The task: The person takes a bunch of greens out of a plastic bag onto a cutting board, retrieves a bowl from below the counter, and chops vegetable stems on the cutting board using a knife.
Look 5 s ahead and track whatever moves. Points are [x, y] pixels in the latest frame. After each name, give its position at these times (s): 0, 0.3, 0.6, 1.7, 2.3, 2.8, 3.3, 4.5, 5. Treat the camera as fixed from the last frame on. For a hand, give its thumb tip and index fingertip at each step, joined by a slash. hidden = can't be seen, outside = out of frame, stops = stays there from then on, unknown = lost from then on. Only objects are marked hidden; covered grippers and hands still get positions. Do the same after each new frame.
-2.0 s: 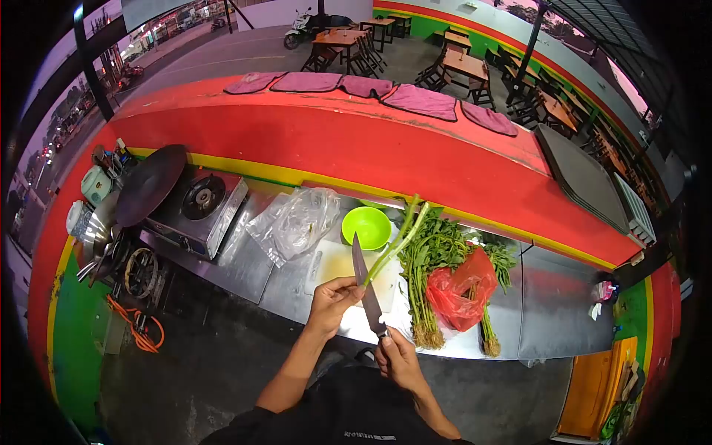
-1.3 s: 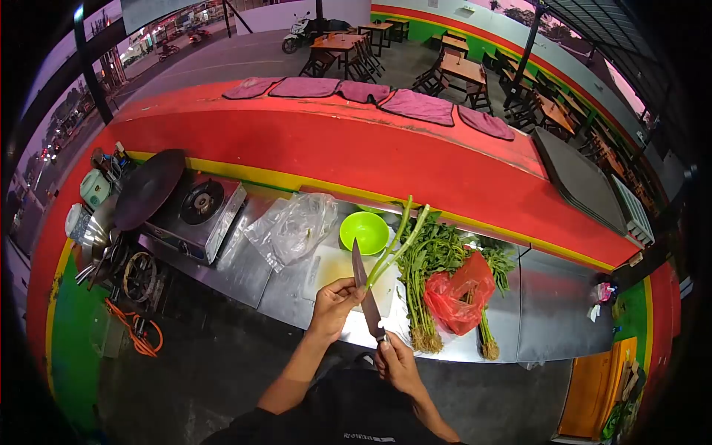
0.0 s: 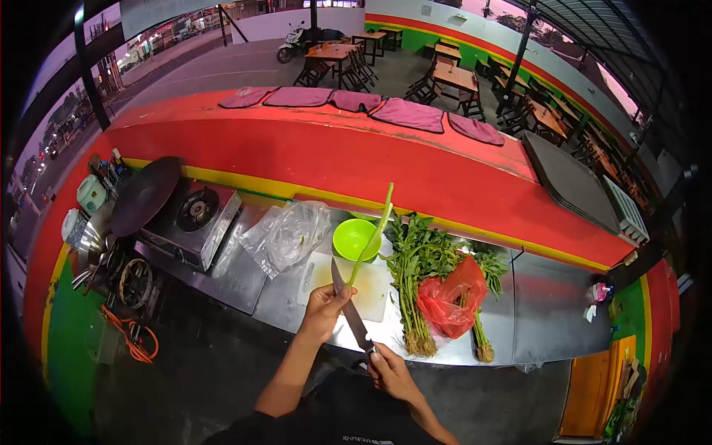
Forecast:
kitchen knife with black handle: [353, 317] [338, 332] [351, 335] [366, 295] [377, 325] [369, 325] [368, 320] [365, 315] [363, 316]
long green vegetable stems: [375, 237] [314, 220] [315, 237] [316, 292] [336, 302] [327, 299] [322, 294] stops
left hand: [347, 290]/[353, 290] [306, 270]/[312, 269] [297, 273]/[298, 277] [291, 280]/[289, 282] [320, 294]/[315, 293] [359, 312]/[363, 308] [349, 298]/[357, 297] [356, 299]/[358, 298] [356, 300]/[357, 298]
right hand: [372, 356]/[361, 346] [369, 363]/[359, 353] [378, 361]/[368, 355] [361, 315]/[358, 315] [377, 344]/[382, 340] [369, 342]/[374, 338] [368, 337]/[373, 333] [365, 331]/[370, 327] [364, 331]/[369, 327]

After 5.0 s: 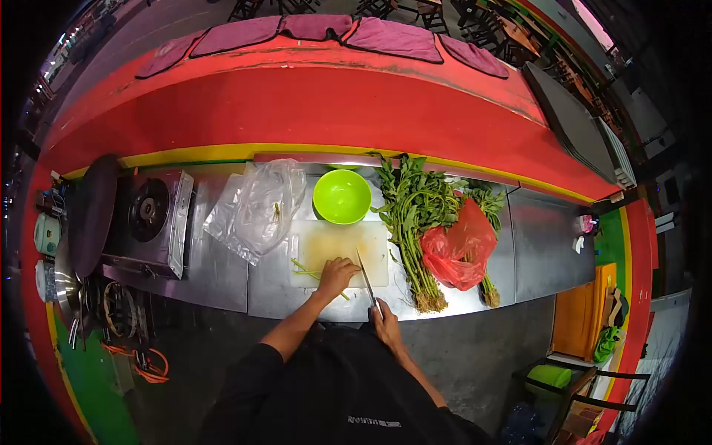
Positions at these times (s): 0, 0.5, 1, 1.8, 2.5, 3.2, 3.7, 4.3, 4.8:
kitchen knife with black handle: [369, 288] [366, 282] [365, 274] stops
right hand: [374, 307]/[378, 298] [372, 303]/[375, 292] [371, 297]/[373, 287] [371, 298]/[373, 287] [368, 294]/[372, 283] stops

